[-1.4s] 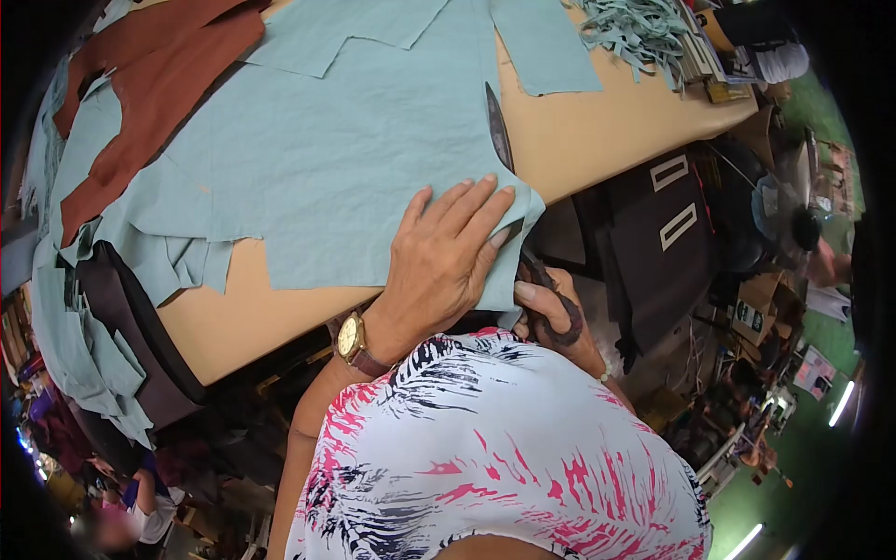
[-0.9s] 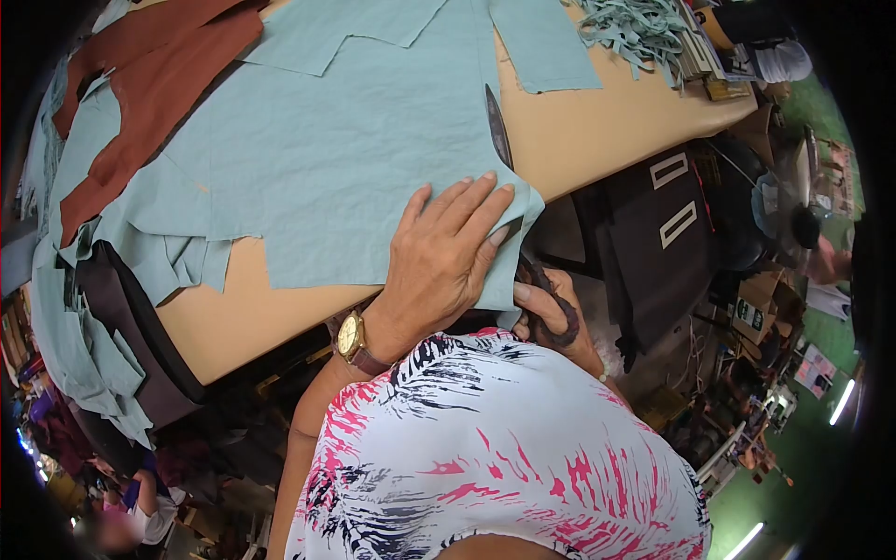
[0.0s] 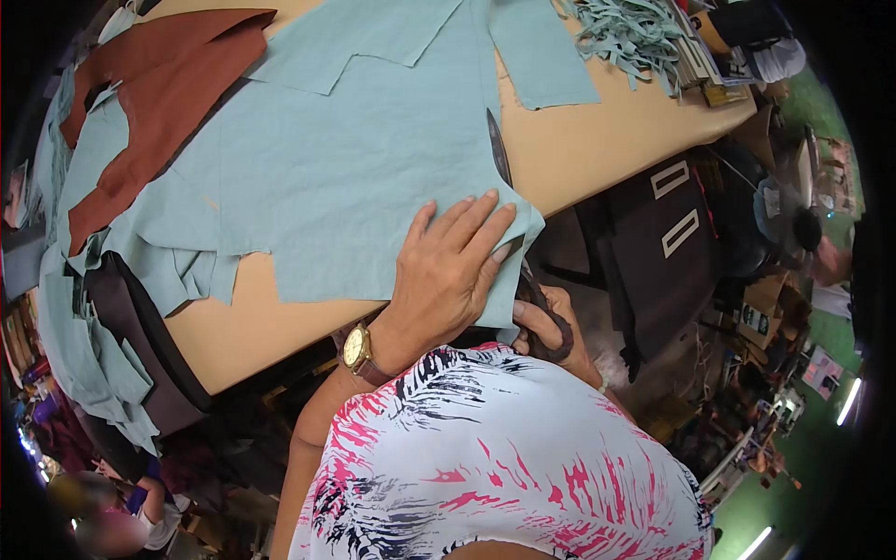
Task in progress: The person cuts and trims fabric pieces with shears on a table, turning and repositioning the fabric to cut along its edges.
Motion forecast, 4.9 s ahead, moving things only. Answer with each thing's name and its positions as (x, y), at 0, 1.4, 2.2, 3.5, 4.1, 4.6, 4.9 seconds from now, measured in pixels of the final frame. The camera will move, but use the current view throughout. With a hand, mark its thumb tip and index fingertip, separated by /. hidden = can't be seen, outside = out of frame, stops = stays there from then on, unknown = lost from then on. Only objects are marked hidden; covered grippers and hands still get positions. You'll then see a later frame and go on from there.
large black shears: (525, 277) (499, 228) (513, 233) (480, 210) (487, 220) stops
light blue fabric garment: (371, 182) (314, 209) (278, 207) (278, 221) (282, 221) stops
left hand: (498, 252)/(509, 210) (244, 165)/(246, 124) (413, 203)/(402, 166) (412, 225)/(413, 186) (413, 226)/(414, 187) unknown
right hand: (510, 302)/(500, 309) (532, 285)/(547, 290) (549, 292)/(564, 293) (525, 284)/(539, 277) (525, 290)/(546, 284) (536, 297)/(549, 286) (533, 299)/(553, 288)

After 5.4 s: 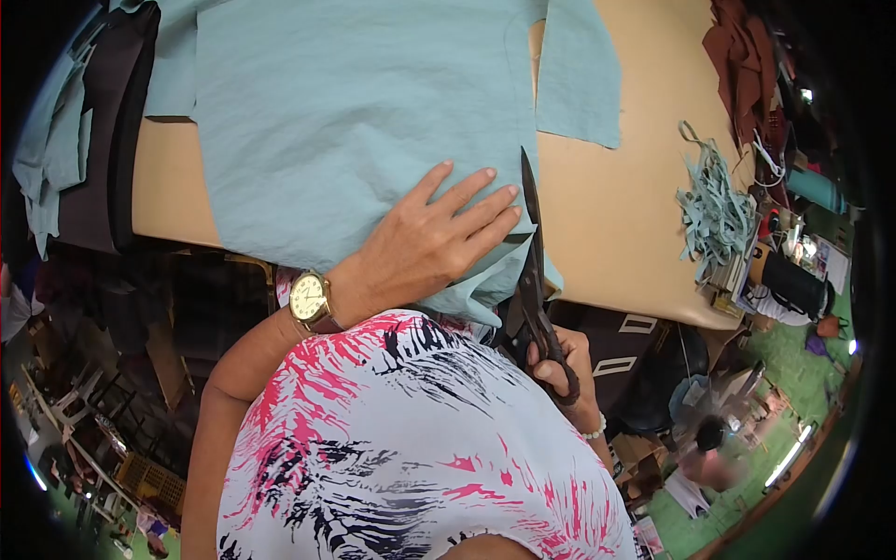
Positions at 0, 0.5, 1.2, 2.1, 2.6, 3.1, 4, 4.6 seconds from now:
large black shears: (532, 283) (530, 290) (530, 277) (529, 262) (531, 254) stops
light blue fabric garment: (371, 133) (375, 133) (397, 88) (407, 130) (396, 132) (393, 141) (391, 152) hidden
left hand: (478, 237)/(511, 211) (476, 238)/(511, 212) (478, 241)/(517, 218) (471, 253)/(512, 235) (465, 269)/(507, 247) (469, 281)/(504, 255) (465, 292)/(494, 267) unknown
right hand: (528, 366)/(535, 363) (520, 367)/(534, 368) (513, 347)/(527, 353) (510, 329)/(524, 341) (514, 317)/(524, 327) (518, 318)/(516, 322) (520, 317)/(524, 327) (516, 317)/(523, 327)

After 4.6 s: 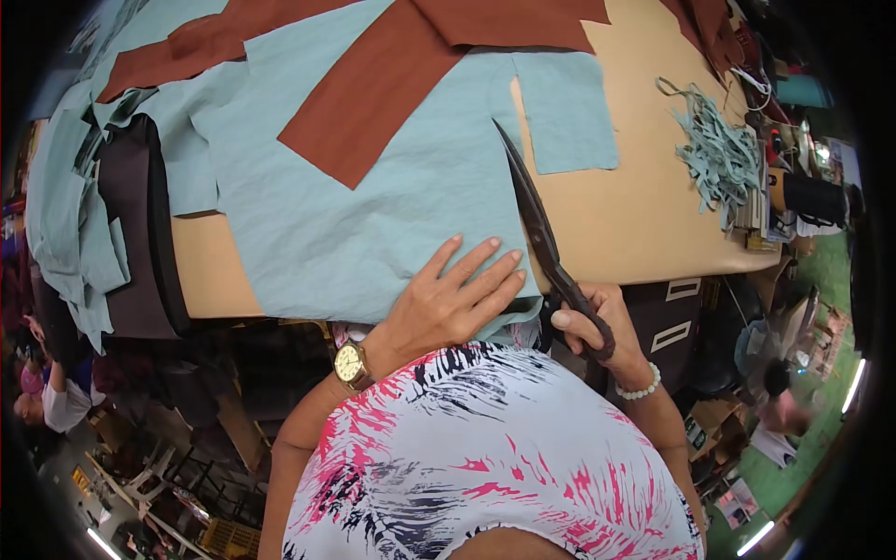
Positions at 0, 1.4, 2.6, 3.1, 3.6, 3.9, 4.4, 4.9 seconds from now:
large black shears: (547, 255) (535, 258) (515, 264) (515, 260) (516, 262) (533, 256) (566, 278) (562, 278)
light blue fabric garment: hidden (466, 234) (386, 240) (383, 238) (437, 235) (436, 228) (501, 249) (505, 233)
rust-brown fabric garment: (455, 25) (455, 25) (455, 25) (455, 25) (455, 25) (455, 25) (455, 25) (467, 45)
right hand: (549, 314)/(560, 322) (532, 305)/(536, 324) (501, 304)/(504, 330) (503, 294)/(503, 325) (509, 297)/(502, 325) (528, 303)/(525, 326) (578, 340)/(597, 349) (574, 343)/(583, 348)

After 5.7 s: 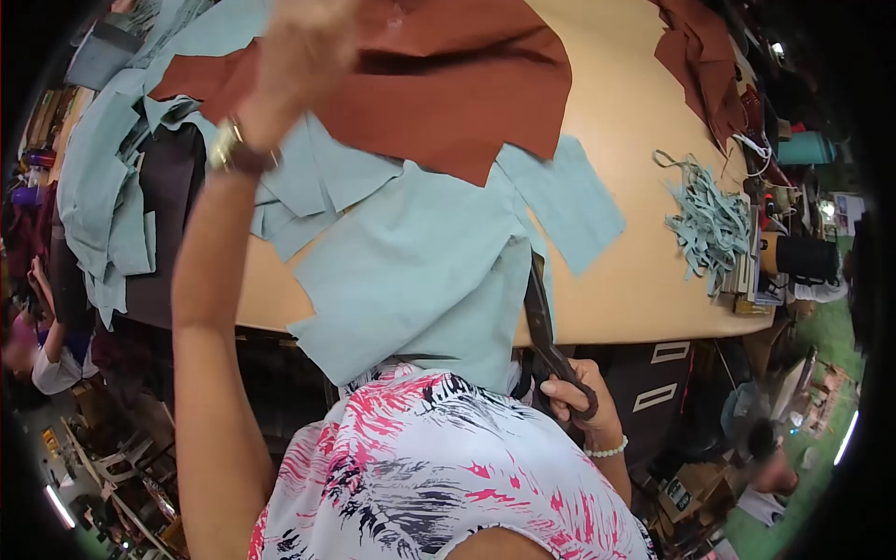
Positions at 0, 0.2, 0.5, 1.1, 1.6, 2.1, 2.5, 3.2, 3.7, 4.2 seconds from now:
large black shears: (540, 333) (544, 336) (553, 340) (556, 359) (573, 335) (565, 316) (563, 311) (562, 318) (559, 338) (555, 355)
light blue fabric garment: (427, 273) (427, 273) (423, 262) (410, 255) (397, 270) stops
rust-brown fabric garment: (441, 84) (445, 119) stops
left hand: (337, 14)/outside (482, 224)/(498, 201) (511, 335)/(519, 297) (506, 306)/(513, 270) (525, 297)/(482, 194) (524, 275)/(478, 188) (525, 277)/(479, 186) (523, 279)/(478, 188) (514, 265)/(482, 195) (507, 260)/(483, 197)
right hand: (542, 385)/(558, 393) (546, 385)/(559, 393) (555, 387)/(567, 395) (549, 384)/(555, 390) (614, 388)/(596, 389) (599, 375)/(593, 371) (606, 366)/(591, 366) (596, 371)/(586, 371) (582, 381)/(570, 383) (568, 385)/(559, 389)

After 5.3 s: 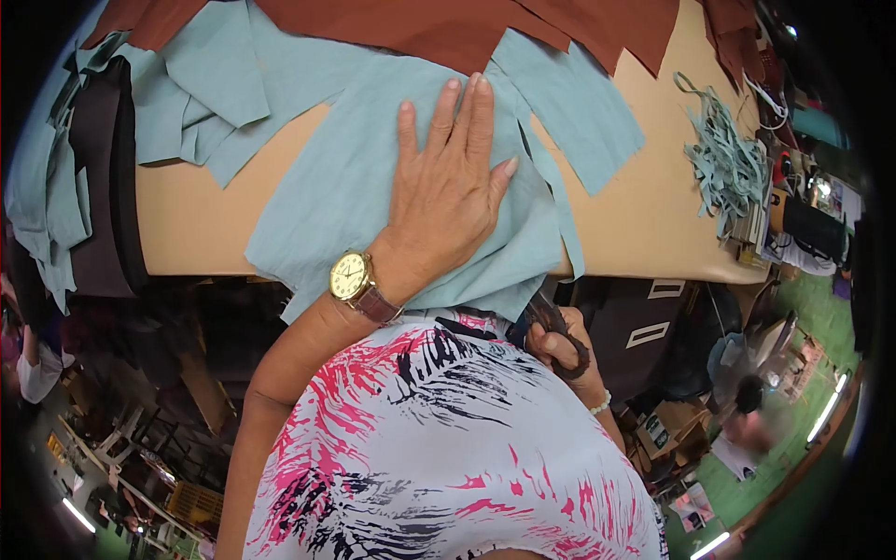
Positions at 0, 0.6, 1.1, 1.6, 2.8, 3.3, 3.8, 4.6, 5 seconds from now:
large black shears: (546, 311) (549, 293) (537, 294) (533, 288) (528, 310) (514, 305) (503, 291) (501, 301) (493, 303)
light blue fabric garment: (367, 182) (374, 175) (381, 170) (474, 247) (406, 246) (425, 256) (416, 254) (423, 249) (424, 251)
right hand: (540, 338)/(539, 344) (544, 320)/(537, 329) (519, 314)/(526, 328) (539, 356)/(551, 367) (546, 359)/(544, 354) (534, 344)/(526, 341) (522, 314)/(501, 322) (487, 313)/(495, 334) (471, 318)/(493, 335)

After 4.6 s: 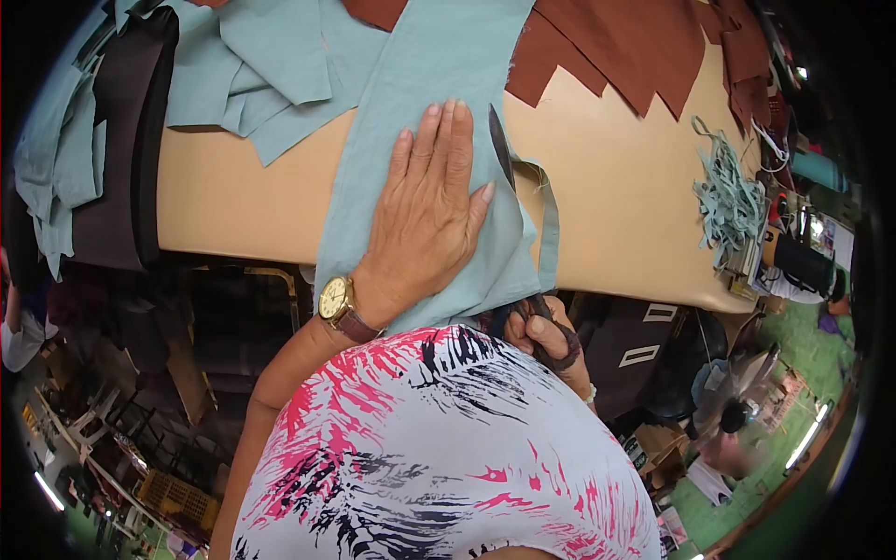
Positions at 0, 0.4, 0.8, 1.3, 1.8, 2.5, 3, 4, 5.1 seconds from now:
large black shears: (536, 308) (528, 310) (529, 312) (564, 191) (558, 198) (551, 239) (555, 224) (553, 212) (549, 220)
light blue fabric garment: (483, 252) (483, 254) (462, 225) (481, 91) (494, 118) (476, 179) (495, 176) (507, 200) (516, 213)
left hand: (484, 191)/(463, 109) (485, 191)/(466, 110) (455, 137)/(412, 60) outside outside (549, 53)/(531, 8) (567, 66)/outside (570, 93)/outside (582, 102)/outside
right hand: (526, 318)/(525, 339) (508, 322)/(523, 340) (504, 323)/(523, 340) (563, 287)/(567, 301) (553, 285)/(561, 300) (540, 307)/(548, 320) (557, 320)/(545, 320) (553, 319)/(530, 303) (530, 316)/(526, 317)

